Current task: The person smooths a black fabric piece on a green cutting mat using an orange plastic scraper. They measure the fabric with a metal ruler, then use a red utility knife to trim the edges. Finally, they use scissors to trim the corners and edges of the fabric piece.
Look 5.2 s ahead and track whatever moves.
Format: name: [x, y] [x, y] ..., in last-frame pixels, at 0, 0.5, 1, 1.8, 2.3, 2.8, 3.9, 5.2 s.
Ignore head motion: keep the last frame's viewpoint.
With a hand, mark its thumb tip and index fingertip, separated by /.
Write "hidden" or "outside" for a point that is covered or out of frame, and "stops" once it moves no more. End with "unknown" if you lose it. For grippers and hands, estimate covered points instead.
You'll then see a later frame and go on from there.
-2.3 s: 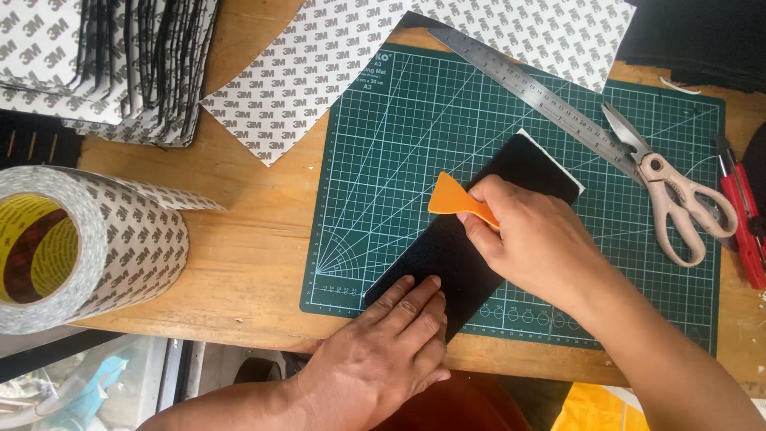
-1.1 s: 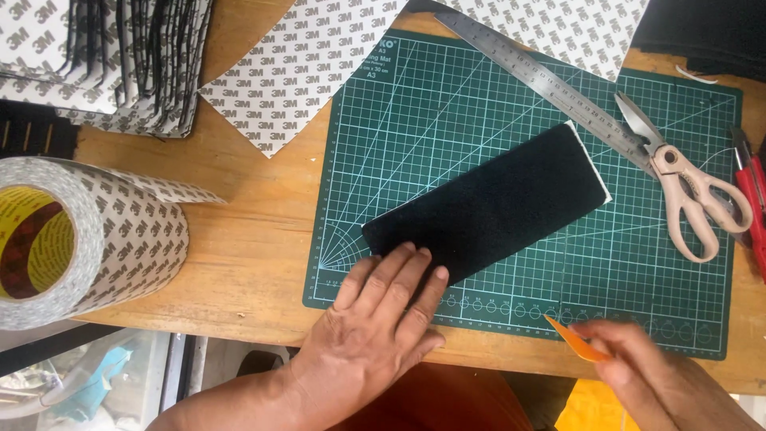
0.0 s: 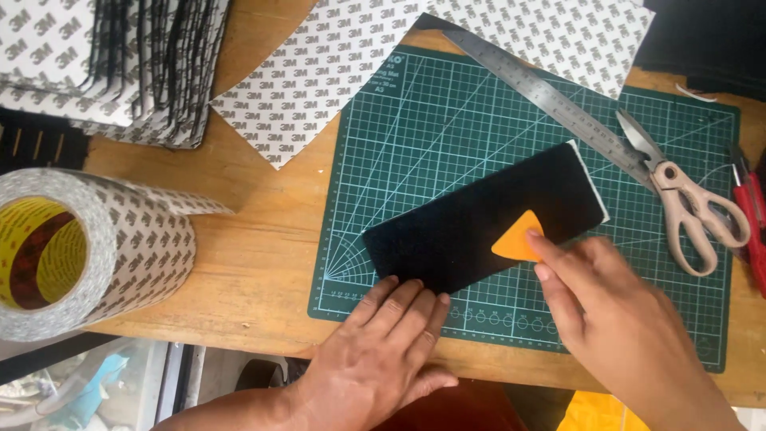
orange plastic scraper: [529, 243] [654, 246] [578, 257] [696, 241] [640, 265] stops
black rectangular fabric piece: [485, 223] [453, 217] [446, 216] [449, 216] [451, 224] stops
beige-handled scissors: [675, 186] [675, 186] [675, 186] [675, 186] [675, 186] [713, 172] [711, 121] [711, 121]
metal ruler: [563, 110] [563, 110] [563, 110] [563, 110] [563, 110] [563, 110] [572, 141] [572, 147]
left hand: [464, 383]/[448, 299] [468, 304]/[451, 248] [514, 255]/[528, 222] [505, 257]/[515, 231] [494, 269]/[521, 240] [502, 264]/[525, 238] [505, 266]/[523, 239] [528, 239]/[536, 214]
right hand: [543, 287]/[529, 235] [663, 267]/[667, 249] [587, 308]/[576, 260] [703, 266]/[714, 247] [661, 243]/[696, 211] [698, 203]/[723, 162] [613, 175]/[627, 159] [599, 171]/[597, 146]

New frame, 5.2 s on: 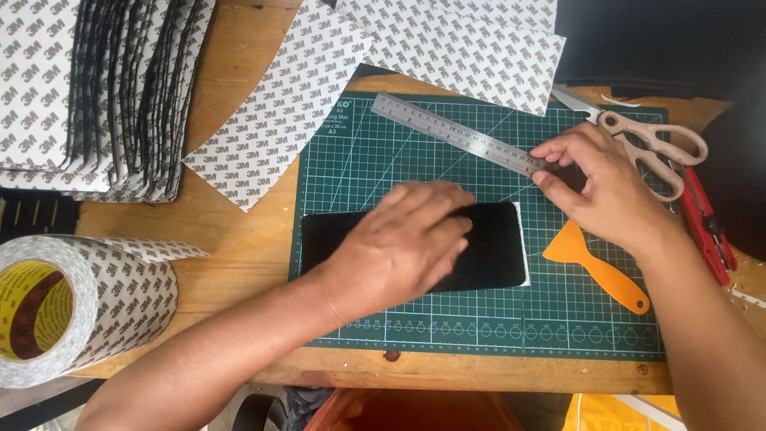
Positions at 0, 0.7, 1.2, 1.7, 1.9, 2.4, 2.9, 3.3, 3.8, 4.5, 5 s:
metal ruler: [517, 160] [537, 165] [533, 174] [534, 181] [531, 181] [521, 185] [531, 151] [547, 80] [539, 193] [485, 292] [482, 303]
left hand: [466, 251]/[471, 227] [433, 142]/[427, 121] [424, 162]/[410, 147] [417, 169]/[404, 161] [417, 173]/[411, 147] [414, 179]/[408, 151] [432, 133]/[431, 99] [540, 256]/[537, 233] [481, 297]/[480, 272] [464, 280]/[459, 267] [485, 278]/[476, 249]
right hand: [540, 180]/[536, 158] [533, 183]/[528, 156] [529, 187]/[529, 161] [591, 195]/[585, 172] [582, 213]/[582, 186] [578, 205]/[587, 189] [585, 201]/[595, 185] [606, 191]/[620, 181] [597, 390]/[557, 382] [501, 428]/[473, 392] [480, 417]/[456, 389]

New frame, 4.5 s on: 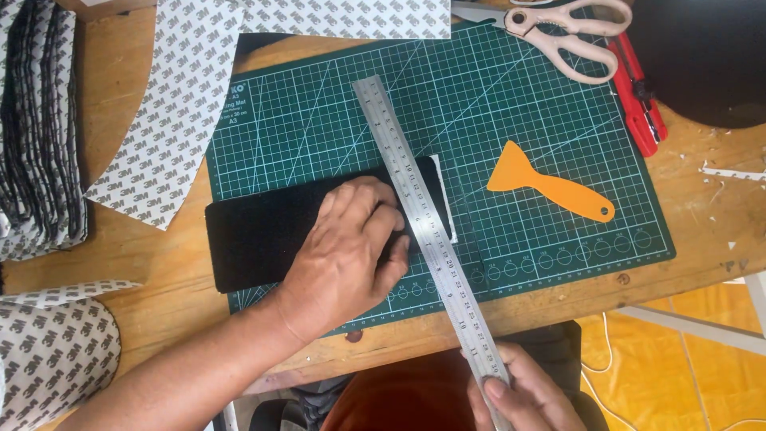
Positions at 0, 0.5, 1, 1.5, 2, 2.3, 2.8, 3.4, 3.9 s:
left hand: [405, 239]/[397, 226] [421, 230]/[404, 202] [435, 236]/[420, 198] [439, 239]/[426, 194] [437, 237]/[422, 194] [440, 242]/[426, 189] [441, 245]/[428, 191] [441, 251]/[427, 188] [437, 252]/[428, 189]
right hand: [489, 381]/[459, 352] [465, 376]/[441, 354] [457, 385]/[443, 400] [455, 389]/[441, 393] [454, 387]/[439, 388] [457, 385]/[441, 384] [456, 386]/[441, 390] stops

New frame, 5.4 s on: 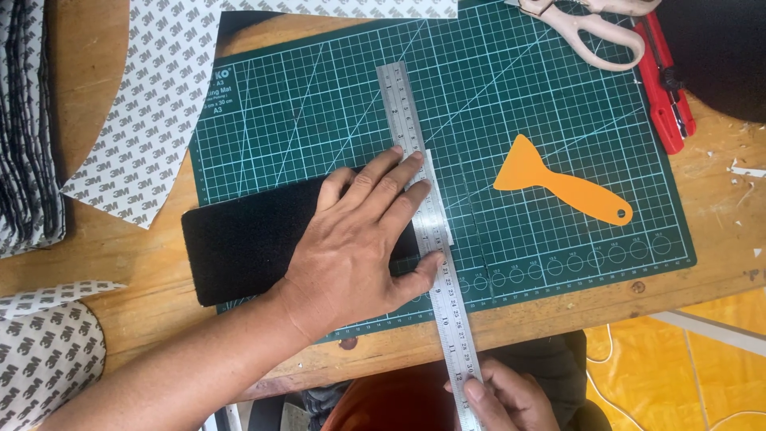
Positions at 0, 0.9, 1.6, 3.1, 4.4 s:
red utility knife: [663, 79] [661, 71] [702, 101] [474, 224] [462, 213]
right hand: [468, 384]/[451, 394] [648, 113]/[693, 103] [701, 143]/[731, 113] [469, 272]/[488, 196] [459, 268]/[475, 193]

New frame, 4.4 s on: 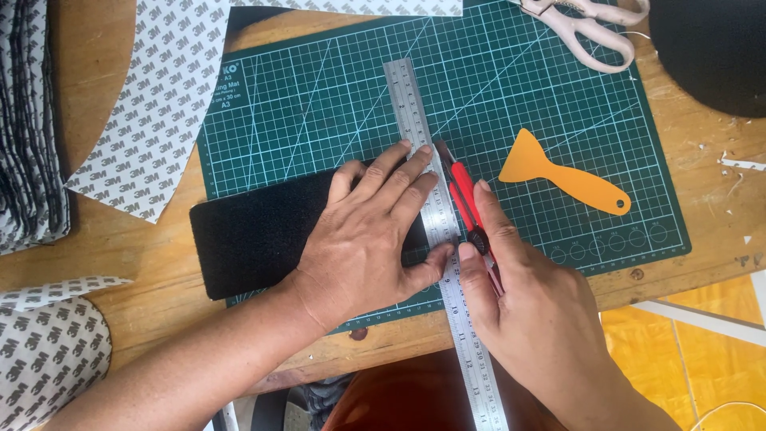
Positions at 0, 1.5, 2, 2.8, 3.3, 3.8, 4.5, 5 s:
red utility knife: [468, 206] [457, 194] [458, 206] [470, 259] [477, 285] [521, 308] [641, 131] [647, 137]
left hand: [449, 251]/[437, 176] [449, 252]/[433, 177] [449, 249]/[435, 177] [450, 252]/[433, 176] [451, 251]/[431, 175] [449, 253]/[432, 176] [429, 244]/[414, 182] [431, 246]/[417, 168]
right hand: [464, 260]/[479, 187] [453, 255]/[460, 189] [457, 273]/[462, 208] [472, 334]/[480, 271] [474, 360]/[482, 298] [515, 361]/[523, 288] [668, 157]/[677, 124] [478, 158]/[455, 137]

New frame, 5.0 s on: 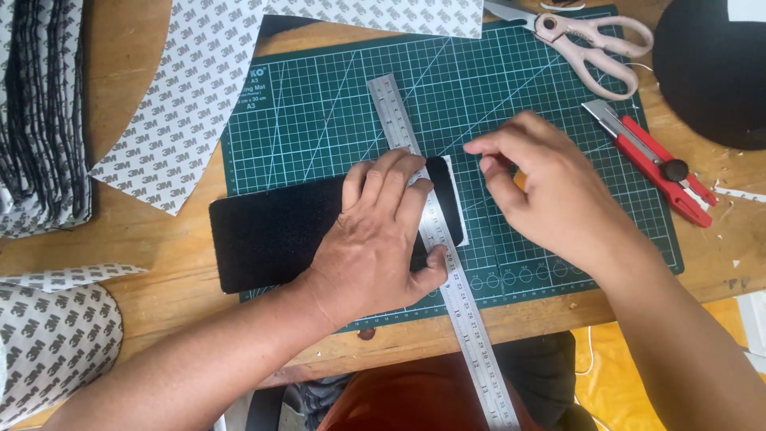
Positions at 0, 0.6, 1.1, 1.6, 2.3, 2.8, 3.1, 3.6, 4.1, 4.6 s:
thin white tape strip: [457, 200] [460, 200] [460, 201] [462, 209] [456, 198] [461, 172] [474, 160] [499, 138] [491, 201] [449, 226]
left hand: [440, 252]/[431, 177] [439, 250]/[432, 183] [442, 251]/[435, 184] [442, 249]/[435, 182] [442, 250]/[433, 186] [442, 252]/[435, 186] [439, 250]/[435, 189] [443, 247]/[438, 180] [445, 216]/[446, 189] [438, 208]/[445, 200]
right hand: [487, 171]/[467, 150] [462, 172]/[457, 163] [455, 168]/[457, 160] [449, 168]/[447, 147] [455, 201]/[471, 201] [472, 182]/[477, 190] [482, 160]/[495, 153] [502, 135]/[503, 138] [496, 203]/[494, 201] [458, 217]/[462, 221]

